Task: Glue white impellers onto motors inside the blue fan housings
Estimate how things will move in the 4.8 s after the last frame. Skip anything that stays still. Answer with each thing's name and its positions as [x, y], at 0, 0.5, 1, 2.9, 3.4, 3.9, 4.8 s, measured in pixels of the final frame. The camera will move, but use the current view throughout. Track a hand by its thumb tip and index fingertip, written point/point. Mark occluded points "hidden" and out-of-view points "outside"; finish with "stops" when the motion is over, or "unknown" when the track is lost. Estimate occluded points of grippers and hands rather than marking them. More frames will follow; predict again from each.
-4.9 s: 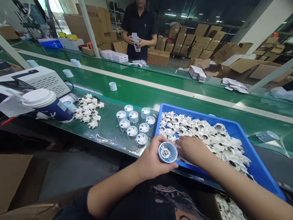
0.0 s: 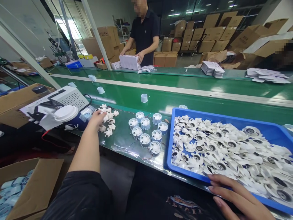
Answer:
white impeller: [103, 114] [112, 117] [136, 128] hidden hidden hidden hidden
light blue fan housing: hidden hidden hidden [272, 187] outside [246, 178] [212, 174]
left hand: [108, 111]/[106, 111] [112, 111]/[116, 109] [136, 123]/[146, 115] outside/[269, 174] outside [264, 199]/[246, 158] [223, 185]/[214, 159]

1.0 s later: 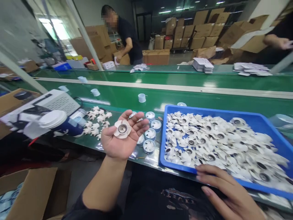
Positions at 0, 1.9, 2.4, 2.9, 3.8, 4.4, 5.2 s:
light blue fan housing: hidden [250, 173] [277, 200] [229, 166] [199, 167] [210, 175] [206, 159]
white impeller: hidden hidden hidden hidden [239, 157] [212, 177] [212, 160]
left hand: [122, 124]/[133, 115] [284, 206]/[249, 161] outside [244, 184]/[229, 148] [208, 176]/[201, 152] [229, 189]/[222, 169] [218, 174]/[212, 146]

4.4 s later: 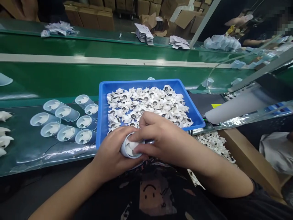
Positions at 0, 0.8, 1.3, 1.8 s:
light blue fan housing: [132, 145] [126, 133] [132, 131] [129, 137]
white impeller: [132, 147] [126, 133] [132, 131] [129, 137]
left hand: [146, 149]/[141, 136] [137, 141]/[131, 119] [144, 143]/[138, 119] [144, 149]/[135, 124]
right hand: [134, 149]/[129, 142] [138, 165]/[135, 132] [134, 158]/[134, 134] [131, 164]/[133, 136]

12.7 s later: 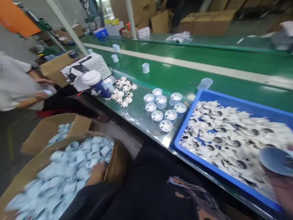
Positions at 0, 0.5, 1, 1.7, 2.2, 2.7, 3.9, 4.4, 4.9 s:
light blue fan housing: hidden [278, 153] [292, 168] [232, 147] [231, 141] stops
light blue fan housing: [205, 84] [205, 84] [205, 84] [205, 84] [211, 87] [209, 70] [244, 198] hidden hidden

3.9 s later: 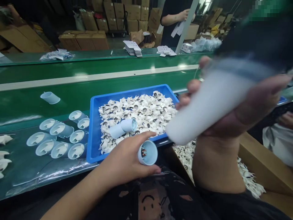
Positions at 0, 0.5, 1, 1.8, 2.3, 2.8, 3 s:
glue dispenser with white nozzle: [224, 89] [219, 92] [219, 92] [219, 92] [219, 92] [219, 92] [217, 90]
light blue fan housing: [147, 153] hidden hidden [112, 149] [106, 108] [110, 92] [111, 86]
white impeller: hidden [153, 101] [150, 101] [106, 152] [104, 107] [109, 90] [111, 84]

